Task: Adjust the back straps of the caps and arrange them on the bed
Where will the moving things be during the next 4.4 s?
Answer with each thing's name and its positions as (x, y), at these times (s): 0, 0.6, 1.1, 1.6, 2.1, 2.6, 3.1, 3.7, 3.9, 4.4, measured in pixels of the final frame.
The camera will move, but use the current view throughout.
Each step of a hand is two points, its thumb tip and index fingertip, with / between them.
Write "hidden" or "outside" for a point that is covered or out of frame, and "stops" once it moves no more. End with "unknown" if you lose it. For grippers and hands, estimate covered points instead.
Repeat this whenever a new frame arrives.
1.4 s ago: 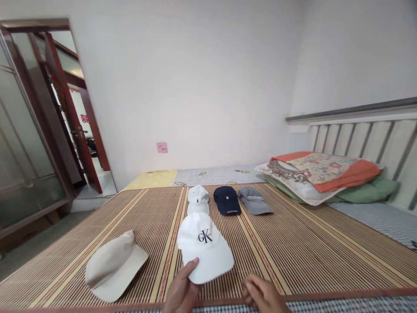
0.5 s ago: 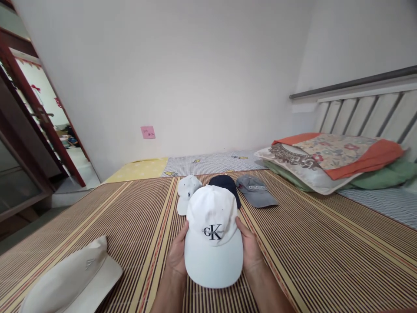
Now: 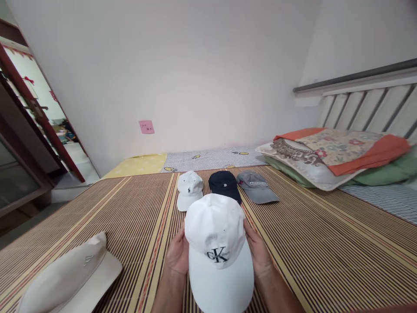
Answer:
white CK baseball cap: (218, 250) (207, 251) (214, 250) (211, 241) (208, 238) (210, 241) stops
left hand: (187, 224)/(192, 218) (178, 217)/(184, 209) (180, 225)/(179, 228) (191, 237)/(193, 241) (199, 235)/(199, 240) (201, 240)/(199, 242) (205, 242)/(201, 245) (205, 238)/(206, 245) (206, 239)/(208, 245) (208, 241)/(208, 247)
right hand: (241, 218)/(221, 218) (237, 218)/(230, 214) (236, 222)/(231, 216) (236, 223)/(230, 227) (217, 255)/(216, 250) (224, 237)/(227, 243) (217, 240)/(214, 239) (223, 236)/(221, 236) (218, 236)/(216, 238) (213, 240)/(212, 244)

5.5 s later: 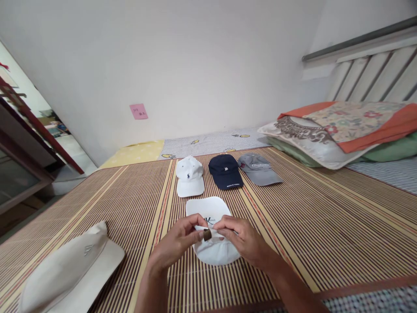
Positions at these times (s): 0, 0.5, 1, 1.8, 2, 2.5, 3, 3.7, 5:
white CK baseball cap: (212, 231) (212, 231) (212, 231) (211, 230) (211, 231) (213, 231) (213, 231) (212, 238) (215, 240)
left hand: (210, 232)/(206, 234) (210, 233)/(208, 234) (210, 232)/(206, 235) (214, 234)/(211, 238) (215, 236)/(211, 240) (210, 231)/(207, 235) (202, 223)/(208, 231) (208, 230)/(206, 230) (205, 226)/(202, 227)
right hand: (218, 229)/(210, 235) (218, 234)/(214, 238) (220, 232)/(220, 242) (215, 236)/(216, 237) (217, 232)/(216, 232) (224, 235)/(225, 238) (221, 233)/(222, 238) (231, 250)/(225, 248) (232, 232)/(232, 237)

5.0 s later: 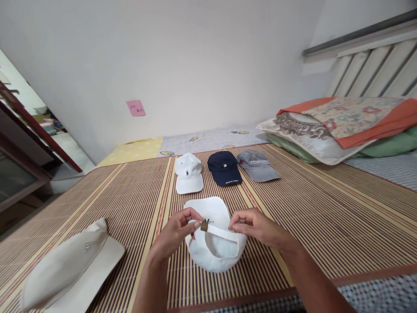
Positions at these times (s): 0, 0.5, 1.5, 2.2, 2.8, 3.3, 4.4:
left hand: (204, 221)/(201, 223) (199, 221)/(198, 224) (208, 228)/(204, 230) (205, 230)/(200, 231) (205, 230)/(203, 225) (203, 226)/(202, 224) (195, 219)/(190, 225)
right hand: (231, 228)/(231, 232) (229, 228)/(231, 233) (225, 233)/(224, 232) (226, 231)/(227, 232) (227, 230)/(228, 232) (227, 229)/(228, 231) (231, 223)/(226, 225)

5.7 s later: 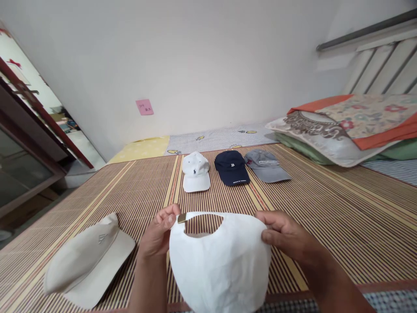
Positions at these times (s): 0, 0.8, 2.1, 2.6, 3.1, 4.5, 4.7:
white CK baseball cap: (220, 263) (228, 239) (236, 240) (239, 240) stops
left hand: (173, 215)/(175, 222) (196, 207)/(202, 202) (198, 211)/(226, 204) (200, 203)/(227, 198) (205, 204)/(229, 201) (206, 204)/(226, 198) (207, 204)/(228, 196)
right hand: (260, 233)/(258, 241) (254, 199)/(239, 202) (254, 199)/(231, 198) (259, 197)/(236, 195) stops

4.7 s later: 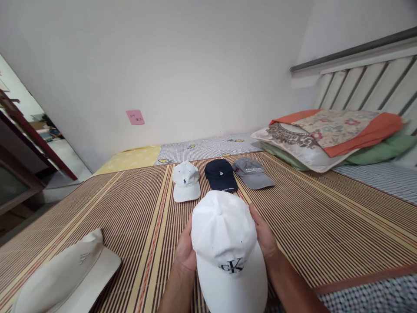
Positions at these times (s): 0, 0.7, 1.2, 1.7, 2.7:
white CK baseball cap: (227, 250) (226, 248) (225, 251) (229, 249) (255, 238)
left hand: (195, 214)/(215, 205) (194, 215)/(211, 209) (197, 217)/(206, 215) (200, 221)/(204, 217) (230, 240)/(230, 234)
right hand: (244, 203)/(225, 203) (243, 202)/(225, 205) (236, 211)/(232, 210) (238, 210)/(235, 213) (263, 204)/(259, 203)

